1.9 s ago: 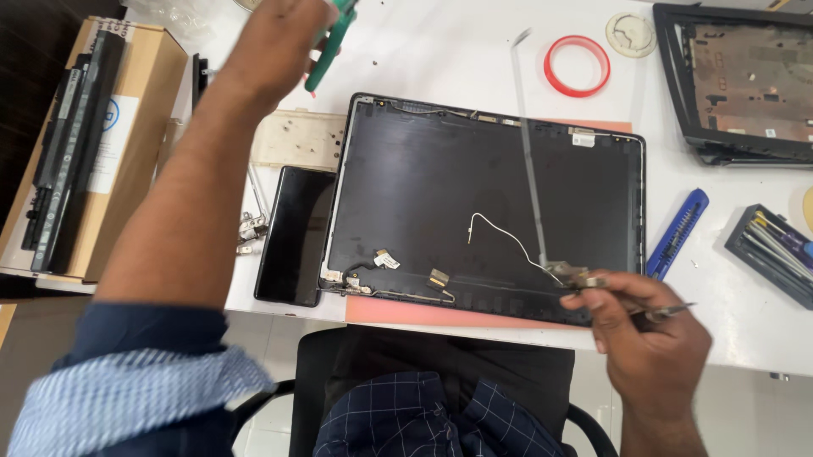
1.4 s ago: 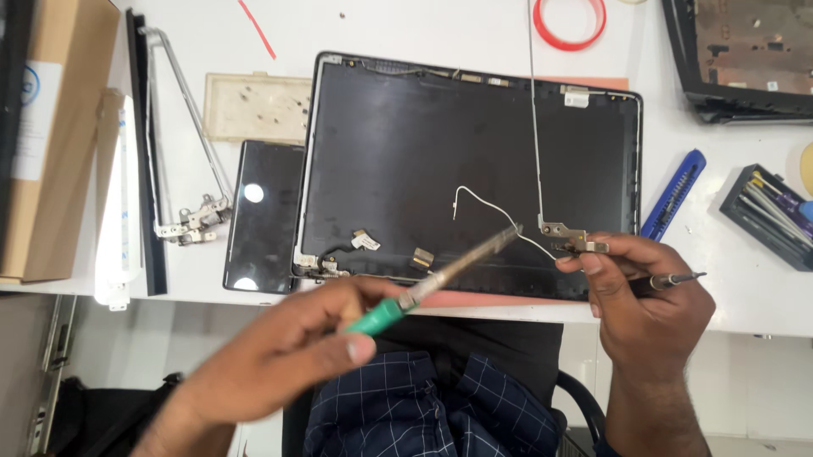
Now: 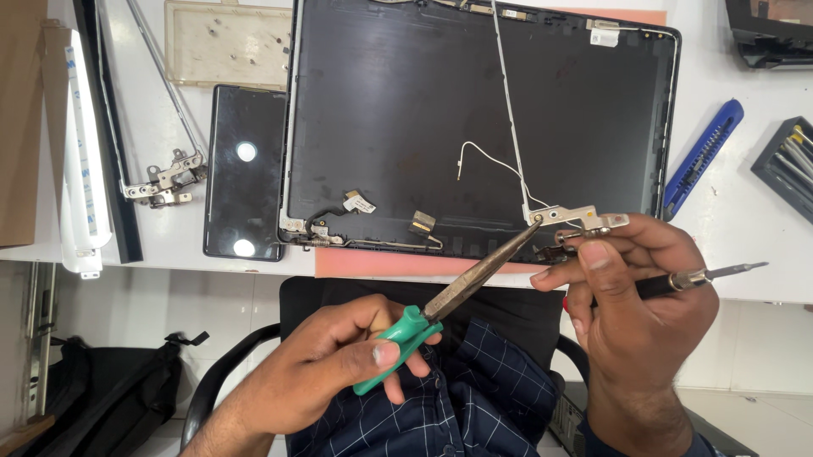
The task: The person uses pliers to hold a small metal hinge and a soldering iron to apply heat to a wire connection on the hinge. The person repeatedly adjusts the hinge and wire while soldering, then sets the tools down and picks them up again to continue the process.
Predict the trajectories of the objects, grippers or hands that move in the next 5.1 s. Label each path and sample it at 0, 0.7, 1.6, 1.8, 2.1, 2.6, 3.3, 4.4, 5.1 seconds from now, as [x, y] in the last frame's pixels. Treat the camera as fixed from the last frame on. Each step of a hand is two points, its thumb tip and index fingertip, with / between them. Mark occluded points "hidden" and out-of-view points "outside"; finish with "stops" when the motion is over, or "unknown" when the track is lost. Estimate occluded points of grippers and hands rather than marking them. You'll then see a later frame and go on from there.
green-handled needle-nose pliers: [434, 311] [431, 309] [419, 334] [424, 342] [432, 363] [430, 399] [421, 358] [401, 290] [407, 293]
metal laptop hinge with long rail: [546, 216] [546, 217] [550, 248] [561, 256] [578, 262] [577, 357] [586, 285] [521, 248] [518, 249]
black and silver precision screwdriver: [680, 281] [674, 297] [655, 292] [669, 320] [673, 388] outside [710, 400] [606, 337] [601, 325]
left hand: [391, 342]/[403, 357] [388, 346]/[394, 363] [378, 394]/[365, 384] [391, 399]/[374, 401] [392, 422]/[356, 423] outside/[363, 451] [371, 407]/[333, 413] [373, 345]/[353, 333] [379, 337]/[353, 330]
right hand: [599, 244]/[606, 224] [593, 250]/[604, 232] [596, 262]/[599, 236] [602, 275]/[623, 249] [602, 302]/[633, 291] [574, 388]/[607, 436] [629, 327]/[656, 297] [541, 279]/[560, 262] [538, 276]/[554, 263]

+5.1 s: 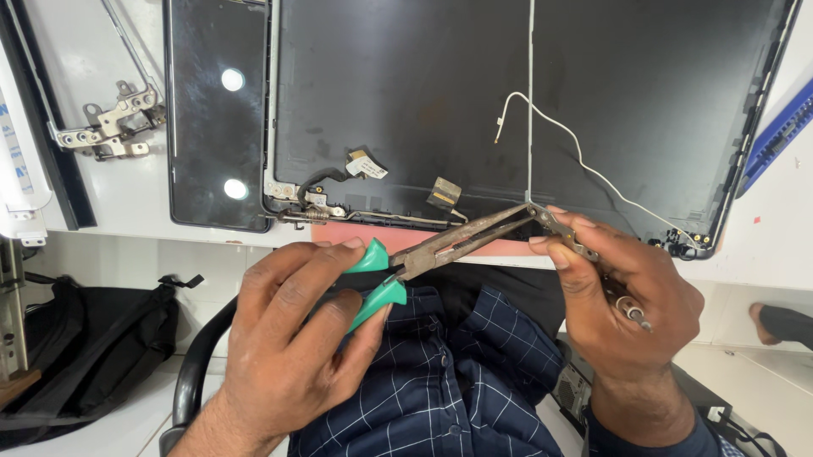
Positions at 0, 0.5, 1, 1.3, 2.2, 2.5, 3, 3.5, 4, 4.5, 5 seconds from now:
green-handled needle-nose pliers: [414, 260] [415, 260] [418, 262] [419, 260] [420, 258] [411, 256] [391, 261] [355, 295] [345, 316] [371, 310] [435, 279]
metal laptop hinge with long rail: [542, 216] [542, 215] [546, 219] [548, 220] [550, 219] [540, 216] [512, 226] [484, 278] [473, 298] [506, 286] [561, 235]
black and silver precision screwdriver: [628, 306] [631, 301] [638, 303] [641, 301] [646, 289] [635, 277] [617, 215] [536, 243] [534, 255] [550, 256] [638, 240]
left hand: [383, 306]/[355, 300] [382, 306]/[354, 299] [381, 307]/[357, 299] [379, 306]/[356, 301] [383, 306]/[358, 301] [379, 303]/[355, 291] [357, 305]/[337, 292] [324, 328]/[306, 312] [313, 352]/[290, 344] [339, 351]/[317, 336] [390, 335]/[363, 320]
right hand: [561, 247]/[582, 234] [562, 243]/[587, 225] [565, 245]/[592, 227] [565, 244]/[588, 224] [566, 241]/[584, 218] [558, 253]/[573, 211] [625, 240]/[618, 194] [572, 267]/[555, 225] [571, 274]/[550, 232] [582, 271]/[568, 234] [667, 250]/[645, 222]

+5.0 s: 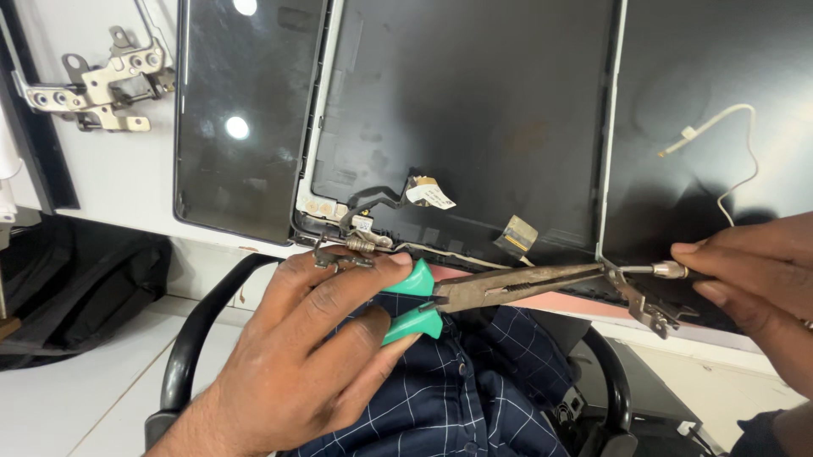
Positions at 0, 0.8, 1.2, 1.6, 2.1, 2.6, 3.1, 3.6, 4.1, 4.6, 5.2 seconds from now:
green-handled needle-nose pliers: [460, 293] [481, 322] [475, 304] [458, 294] [475, 279] [470, 275] [474, 275] [475, 272] [478, 273] [485, 275] [491, 282]
metal laptop hinge with long rail: [612, 273] [528, 306] [495, 215] [513, 197] [625, 240] [619, 245] [620, 244] [616, 242] [624, 240] [637, 239] [640, 241]
black and silver precision screwdriver: [673, 270] [612, 302] [666, 281] [532, 265] [714, 284] [712, 286] [712, 284] [692, 282] [713, 272] [736, 267] [740, 272]
left hand: [402, 345]/[376, 329] [434, 358]/[407, 341] [420, 354]/[399, 334] [410, 344]/[389, 324] [427, 331]/[401, 315] [424, 329]/[400, 316] [424, 329]/[398, 318] [425, 323]/[402, 313] [427, 322]/[400, 313] [434, 328]/[405, 314] [440, 341]/[412, 324]
right hand: [703, 287]/[686, 254] [636, 302]/[617, 264] [659, 291]/[681, 241] [555, 266]/[538, 222] [659, 272]/[677, 258] [653, 276]/[669, 258] [657, 277]/[673, 260] [658, 284]/[662, 252] [662, 278]/[662, 255] [670, 268]/[675, 256] [671, 271]/[678, 263]

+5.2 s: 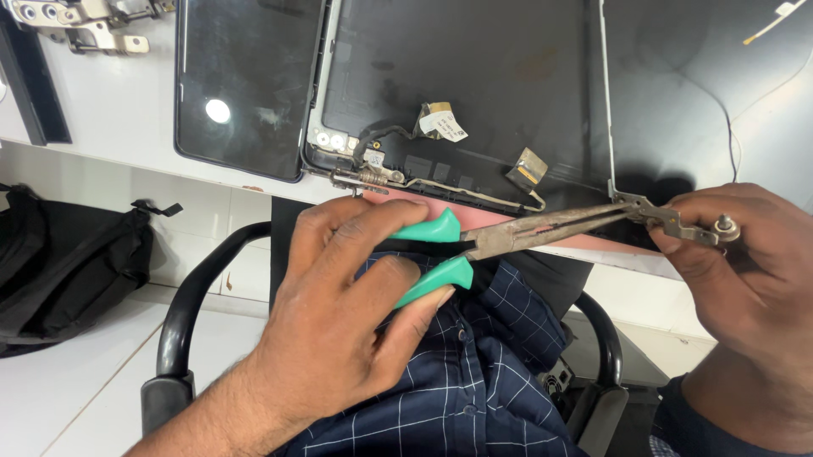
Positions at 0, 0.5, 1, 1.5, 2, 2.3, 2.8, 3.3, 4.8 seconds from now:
green-handled needle-nose pliers: [492, 240] [489, 237] [487, 236] [490, 237] [492, 234] [489, 231] [487, 229] [491, 227] [478, 261]
metal laptop hinge with long rail: [631, 204] [634, 203] [633, 203] [634, 198] [637, 196] [636, 193] [632, 194] [631, 191] [613, 214]
black and silver precision screwdriver: [725, 230] [732, 227] [731, 228] [728, 226] [729, 223] [724, 227] [724, 231] [719, 225] [749, 224]
left hand: [442, 300]/[414, 283] [438, 298]/[413, 280] [437, 298]/[412, 280] [441, 291]/[412, 285] [448, 294]/[413, 282] [450, 290]/[409, 272] [442, 295]/[413, 273] [445, 289]/[417, 269] [435, 334]/[403, 313]
right hand: [661, 233]/[667, 226] [663, 234]/[673, 226] [664, 236]/[674, 225] [668, 236]/[675, 223] [664, 230]/[679, 217] [663, 229]/[678, 220] [663, 233]/[673, 215] [656, 235]/[668, 213] [708, 242]/[696, 225]

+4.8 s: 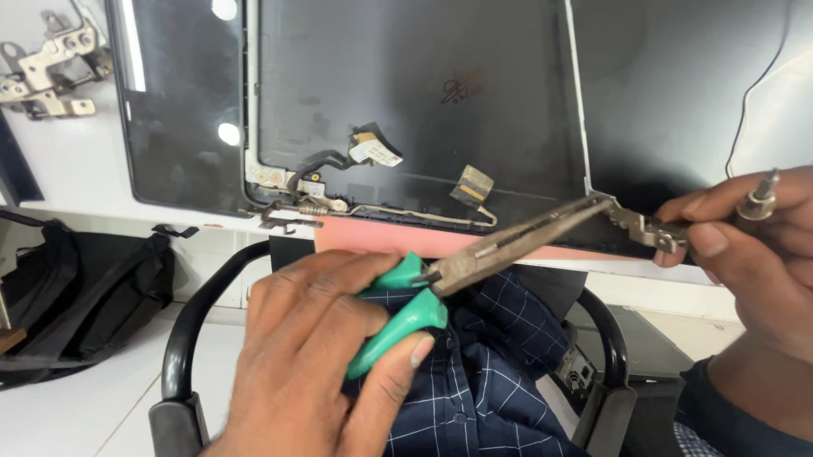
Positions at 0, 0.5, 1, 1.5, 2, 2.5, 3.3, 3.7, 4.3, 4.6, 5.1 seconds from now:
green-handled needle-nose pliers: [457, 270] [466, 291] [481, 287] [490, 295] [486, 294] [466, 293] [382, 315] [409, 306] [451, 273] [441, 277] [444, 272]
metal laptop hinge with long rail: [610, 207] [589, 206] [594, 193] [595, 187] [585, 192] [547, 198] [466, 236] [490, 232] [526, 220] [549, 206] [556, 196]
black and silver precision screwdriver: [756, 207] [725, 230] [724, 231] [722, 225] [704, 229] [659, 226] [516, 241] [544, 223] [577, 237] [597, 231] [601, 221]
left hand: [417, 347]/[385, 327] [435, 356]/[419, 357] [472, 374]/[451, 333] [486, 378]/[460, 324] [478, 378]/[458, 329] [460, 367]/[442, 338] [391, 364]/[357, 378] [412, 370]/[392, 343] [451, 342]/[427, 321] [431, 350]/[414, 333] [434, 342]/[407, 317]
right hand: [713, 229]/[700, 212] [678, 247]/[665, 235] [671, 237]/[660, 223] [666, 234]/[663, 228] [649, 235]/[653, 229] [628, 242]/[629, 218] [533, 264]/[531, 224] [560, 253]/[562, 204] [550, 255]/[563, 207] [567, 252]/[589, 218] [576, 241]/[601, 210]

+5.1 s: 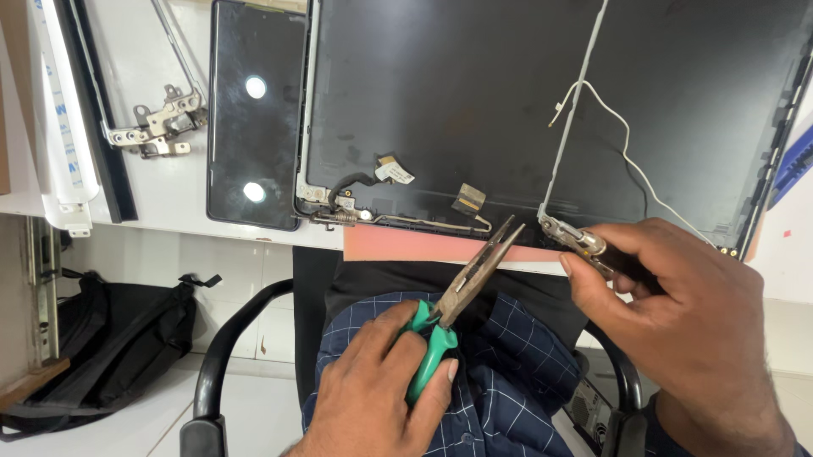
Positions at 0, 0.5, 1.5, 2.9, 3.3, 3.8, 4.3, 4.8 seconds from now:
green-handled needle-nose pliers: [455, 302] [473, 312] [496, 302] [505, 314] [499, 314] [490, 313] [488, 303] [491, 309]
metal laptop hinge with long rail: [551, 225] [559, 225] [563, 214] [567, 223] [555, 223] [554, 239] [569, 249] [570, 247]
black and silver precision screwdriver: [594, 245] [604, 249] [606, 235] [632, 252] [599, 261] [562, 320] [594, 336] [603, 327]
left hand: [448, 370]/[421, 347] [469, 381]/[441, 360] [489, 379]/[464, 346] [501, 392]/[480, 351] [489, 393]/[470, 353] [475, 374]/[454, 356] [478, 367]/[452, 350] [478, 368]/[455, 351]
right hand: [574, 264]/[593, 235] [578, 268]/[592, 235] [586, 251]/[598, 223] [582, 249]/[603, 233] [566, 261]/[590, 242] [538, 270]/[570, 268] [558, 276]/[598, 287] [564, 274]/[607, 273]

